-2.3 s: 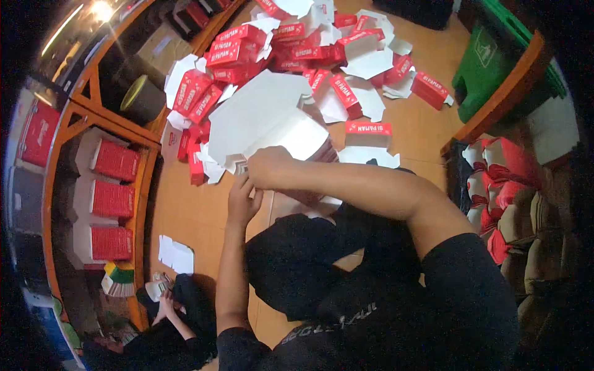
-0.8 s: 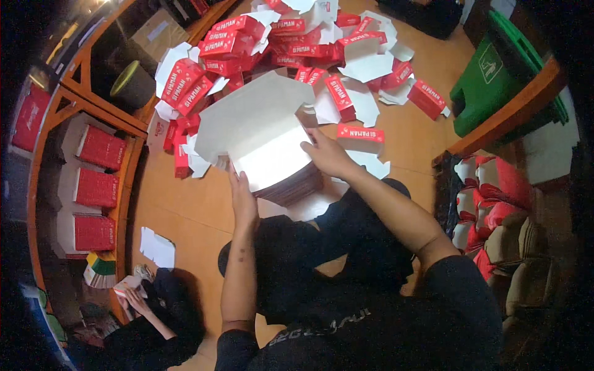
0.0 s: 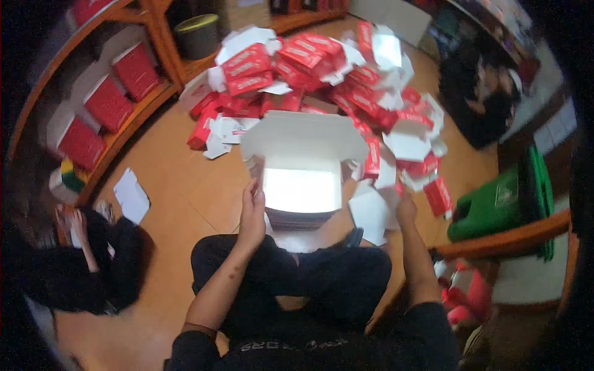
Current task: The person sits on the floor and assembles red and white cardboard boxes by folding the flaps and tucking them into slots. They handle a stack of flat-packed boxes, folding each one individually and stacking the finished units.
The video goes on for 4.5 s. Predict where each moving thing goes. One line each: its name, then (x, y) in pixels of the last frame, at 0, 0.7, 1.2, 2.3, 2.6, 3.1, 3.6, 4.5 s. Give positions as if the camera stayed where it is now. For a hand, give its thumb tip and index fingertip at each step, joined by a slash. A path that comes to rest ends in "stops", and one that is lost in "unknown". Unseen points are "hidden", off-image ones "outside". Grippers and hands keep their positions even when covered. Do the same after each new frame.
stack of nested red and white boxes: (302, 181) (290, 184) (290, 184) (287, 196) (288, 212) (286, 221) (286, 221) (299, 209)
red and white cardboard box: (376, 208) (329, 246) (307, 266) (344, 160) (329, 156) (336, 165) (339, 170) (328, 156)
left hand: (259, 193)/(256, 181) (306, 263)/(298, 236) (282, 266)/(286, 253) (285, 228)/(288, 214) (285, 221)/(291, 210) (285, 217)/(284, 210) (287, 218)/(289, 210) (289, 185)/(296, 178)
right hand: (399, 197)/(401, 190) (358, 259)/(362, 247) (357, 260)/(345, 244) (365, 160)/(366, 157) (355, 163)/(363, 155) (361, 175)/(371, 153) (367, 163)/(380, 164) (295, 179)/(312, 184)

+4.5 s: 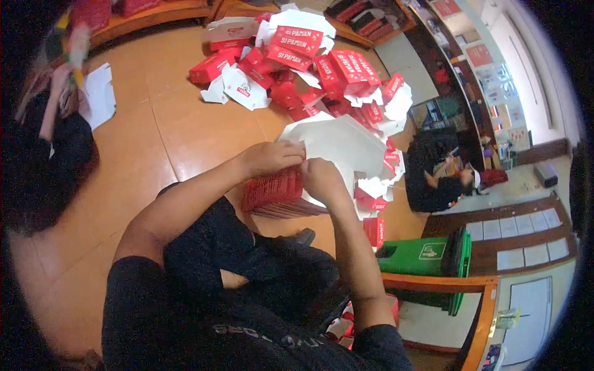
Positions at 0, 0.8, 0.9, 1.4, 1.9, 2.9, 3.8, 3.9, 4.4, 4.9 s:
stack of nested red and white boxes: (283, 190) (310, 181) (310, 184) (310, 184) (310, 184) (275, 196) (285, 193) (286, 193) (308, 192) (315, 194)
red and white cardboard box: (334, 158) (317, 169) (323, 166) (323, 166) hidden hidden hidden hidden hidden hidden
red and white cardboard box: (347, 189) (347, 189) (350, 180) (347, 183) (350, 149) (335, 166) (347, 157) (346, 161) (335, 169) (323, 177)
left hand: (289, 165)/(298, 162) (275, 149)/(273, 136) (261, 147)/(259, 138) (233, 158)/(234, 148) (277, 185)/(286, 179) (287, 193)/(290, 188) (292, 166)/(296, 164) (294, 167)/(299, 164) (294, 170)/(295, 157) (293, 177)/(293, 148)
right hand: (302, 163)/(308, 173) (345, 188)/(339, 184) (347, 187)/(350, 187) (343, 186)/(344, 187) (341, 207)/(344, 204) (328, 201)/(332, 189) (313, 155)/(319, 176) (310, 154)/(318, 168) (372, 177)/(366, 177) (353, 194)/(348, 182)

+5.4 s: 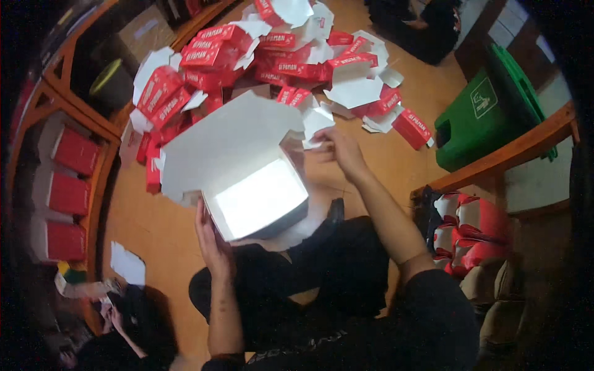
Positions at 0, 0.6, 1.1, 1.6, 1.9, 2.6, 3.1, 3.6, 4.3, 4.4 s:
stack of nested red and white boxes: (255, 190) (245, 193) (245, 193) (245, 193) (245, 193) (245, 193) (244, 220) (249, 231) stops
red and white cardboard box: (249, 176) (239, 180) (239, 180) (239, 180) (239, 180) (239, 180) (236, 190) hidden hidden hidden
red and white cardboard box: (355, 80) (343, 79) (379, 77) (279, 307) (244, 292) (256, 300) (338, 103) (271, 145) (273, 147) (270, 151)
left hand: (202, 223)/(201, 201) (175, 263)/(175, 246) (207, 269)/(191, 245) (243, 293)/(224, 264) (216, 281)/(204, 264) (224, 301)/(223, 281) (223, 233)/(217, 215) (230, 230)/(227, 221) (235, 233)/(228, 225) (237, 232)/(230, 223)
right hand: (328, 132)/(316, 137) (344, 96)/(343, 99) (467, 115)/(468, 111) (324, 242)/(334, 244) (323, 207)/(332, 160) (319, 262)/(300, 243) (318, 120)/(312, 115) (308, 140)/(312, 120) (319, 124)/(318, 127) (328, 141)/(329, 144)

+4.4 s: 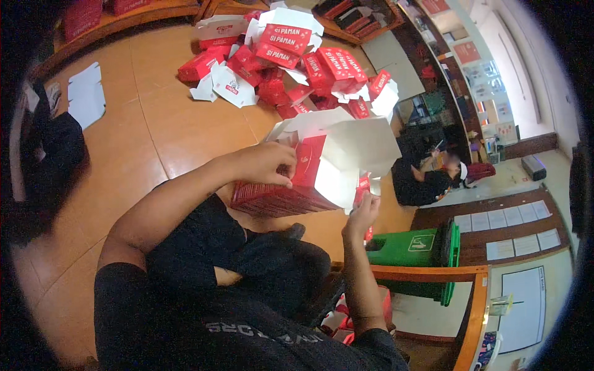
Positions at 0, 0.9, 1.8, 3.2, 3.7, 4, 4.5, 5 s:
stack of nested red and white boxes: (276, 193) (277, 193) (296, 188) (304, 174) (256, 161) (263, 150) (260, 140) (289, 146)
red and white cardboard box: (336, 164) (331, 165) (326, 161) (308, 163) (256, 149) (259, 131) (254, 117) (290, 128)
nested pair of red and white boxes: (352, 161) (352, 161) (352, 161) (352, 161) (352, 161) (352, 161) (321, 151) (319, 156)
left hand: (287, 185)/(287, 175) (282, 185)/(283, 176) (296, 168)/(290, 161) (275, 145)/(267, 140) (220, 169)/(219, 178) (240, 158)/(240, 167) (232, 156)/(232, 163) (273, 136)/(270, 137)
right hand: (365, 190)/(361, 191) (291, 173)/(296, 182) (358, 157)/(352, 164) (349, 188)/(333, 181) (306, 177)/(295, 182) (307, 169)/(290, 166) (311, 142)/(304, 146) (306, 164)/(300, 165)

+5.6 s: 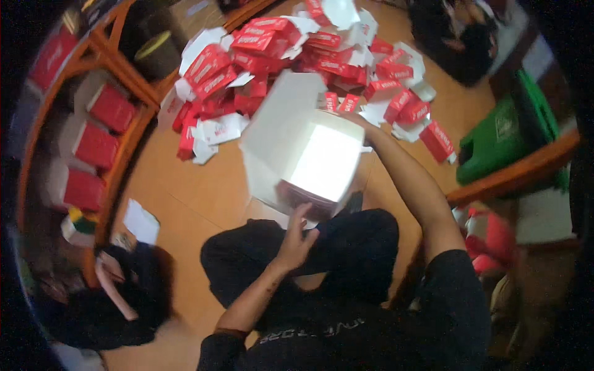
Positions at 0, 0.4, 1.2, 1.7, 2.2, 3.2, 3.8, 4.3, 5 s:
stack of nested red and white boxes: (311, 158) (324, 160) (325, 162) (317, 165) (314, 170) (321, 171) (317, 174) (316, 175) (312, 178)
red and white cardboard box: (311, 150) (342, 139) hidden hidden hidden hidden hidden hidden hidden
left hand: (317, 228)/(309, 205) (348, 237)/(360, 220) (370, 234)/(376, 215) (364, 231)/(369, 211) (369, 234)/(368, 210) (373, 242)/(383, 229) (361, 238)/(374, 217) (361, 238)/(378, 228) (343, 232)/(365, 226)
right hand: (330, 117)/(322, 121) (361, 102)/(357, 88) (321, 123)/(307, 121) (308, 139)/(297, 138) (293, 149)/(272, 145) (287, 158)/(286, 152) (291, 154)/(287, 154) (288, 162)/(287, 155) (290, 163)/(294, 156)

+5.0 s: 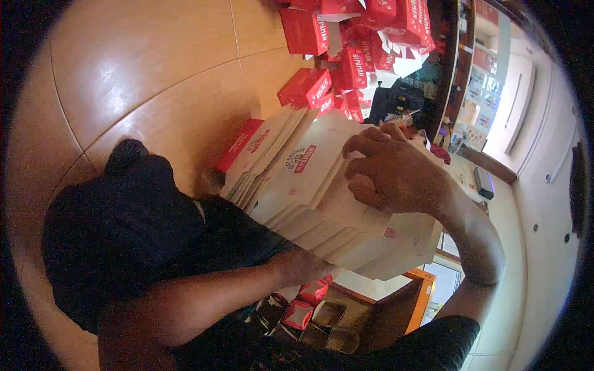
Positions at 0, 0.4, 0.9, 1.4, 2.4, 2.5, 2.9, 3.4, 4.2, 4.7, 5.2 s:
stack of nested red and white boxes: (325, 193) (323, 192) (320, 189) (318, 189) (314, 189) (313, 189) (315, 188) (319, 188) (320, 190) (326, 192) (359, 178)
left hand: (334, 274)/(331, 265) (330, 271)/(331, 259) (328, 271)/(336, 257) (330, 270)/(344, 254) (323, 280)/(337, 262) (324, 280)/(334, 264) (328, 273)/(345, 254) (329, 272)/(346, 262) (331, 272)/(349, 264) (334, 269)/(345, 248) (320, 248)/(343, 235)
right hand: (357, 185)/(358, 173) (350, 182)/(345, 162) (333, 171)/(337, 164) (330, 172)/(323, 156) (322, 173)/(302, 153) (318, 175)/(296, 151) (315, 175)/(299, 156) (310, 181)/(289, 155) (305, 185)/(282, 157) (322, 113)/(297, 73) (393, 181)/(390, 176)

